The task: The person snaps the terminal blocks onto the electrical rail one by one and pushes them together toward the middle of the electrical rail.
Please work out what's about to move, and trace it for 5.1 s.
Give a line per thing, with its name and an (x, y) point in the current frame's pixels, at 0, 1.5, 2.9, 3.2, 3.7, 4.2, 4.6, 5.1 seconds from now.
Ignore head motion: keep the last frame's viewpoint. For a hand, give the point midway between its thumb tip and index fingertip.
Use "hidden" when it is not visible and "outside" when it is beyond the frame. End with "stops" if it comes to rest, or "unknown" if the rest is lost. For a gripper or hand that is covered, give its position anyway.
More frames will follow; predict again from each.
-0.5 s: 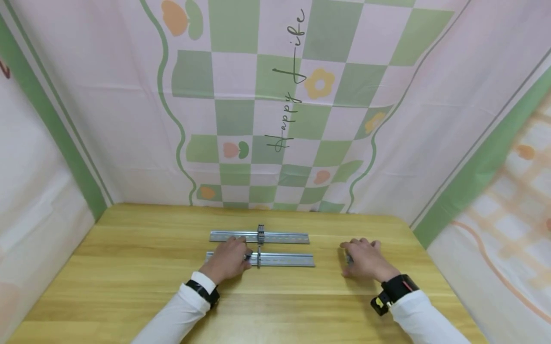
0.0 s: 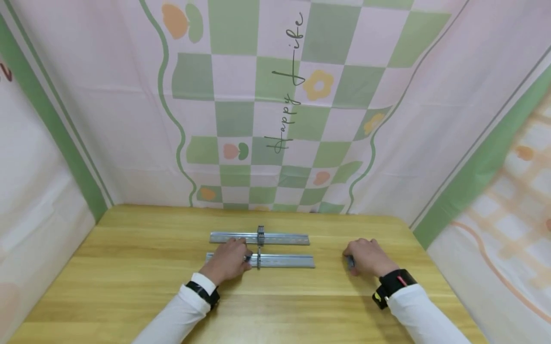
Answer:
small gray terminal block: (351, 262) (265, 256) (262, 258) stops
right hand: (361, 266) (276, 254) (271, 257) (272, 255) (316, 248) (368, 261) (377, 264) (380, 269)

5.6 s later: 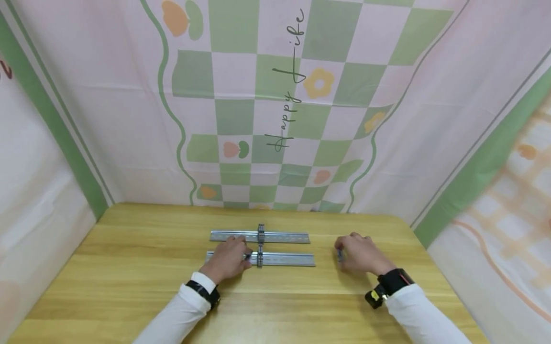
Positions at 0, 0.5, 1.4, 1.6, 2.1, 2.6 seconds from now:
small gray terminal block: (340, 254) (287, 254) (263, 252) stops
right hand: (349, 257) (299, 253) (275, 252) (275, 254) (274, 255) (275, 259)

